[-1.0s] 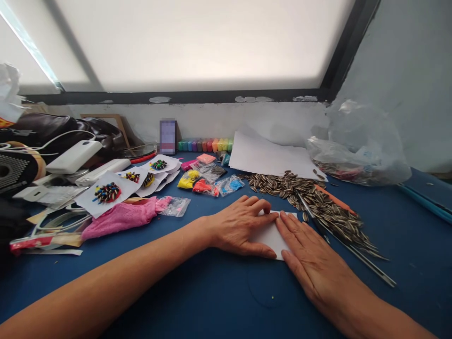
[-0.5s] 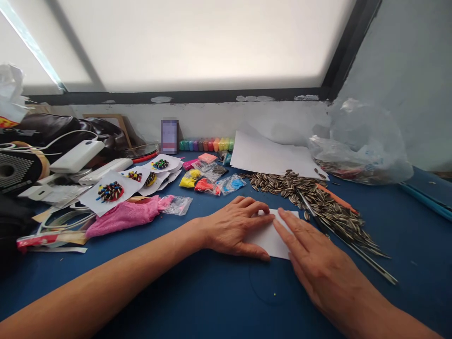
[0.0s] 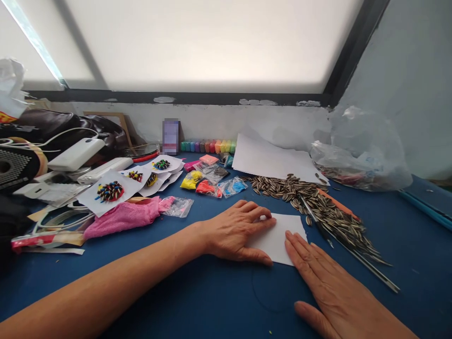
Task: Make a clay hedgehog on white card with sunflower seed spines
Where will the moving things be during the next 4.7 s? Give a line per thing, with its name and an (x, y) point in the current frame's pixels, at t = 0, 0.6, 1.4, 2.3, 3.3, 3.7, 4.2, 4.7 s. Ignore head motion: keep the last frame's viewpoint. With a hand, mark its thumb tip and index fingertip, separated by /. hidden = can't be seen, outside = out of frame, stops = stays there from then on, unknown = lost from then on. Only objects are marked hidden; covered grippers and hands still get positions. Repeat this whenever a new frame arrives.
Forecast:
white paper card: (277, 238) (277, 238) (280, 239) (283, 184) (287, 182) (280, 185) (259, 225) (267, 233)
left hand: (274, 267)/(281, 224) (266, 224)/(259, 208) (265, 234)/(263, 213) (276, 173)/(274, 172) (284, 184)/(278, 192) (275, 176)/(273, 177) (285, 218)/(273, 231) (293, 220)/(285, 234)
right hand: (295, 301)/(294, 247) (295, 299)/(289, 245) (298, 210)/(291, 205) (308, 198)/(286, 202) (295, 212)/(295, 233) (292, 213)/(293, 236) (283, 239)/(301, 258) (292, 228)/(294, 245)

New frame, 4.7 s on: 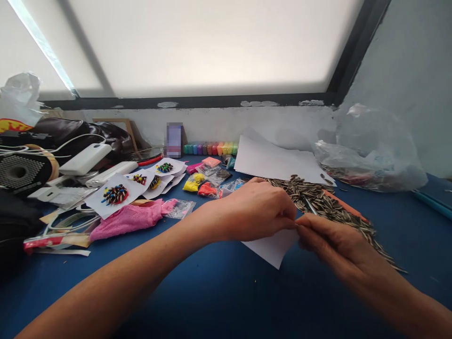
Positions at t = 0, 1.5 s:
white paper card: (268, 235) (258, 246)
left hand: (296, 222)/(289, 237) (280, 204)/(268, 211)
right hand: (296, 231)/(298, 249) (281, 226)/(288, 253)

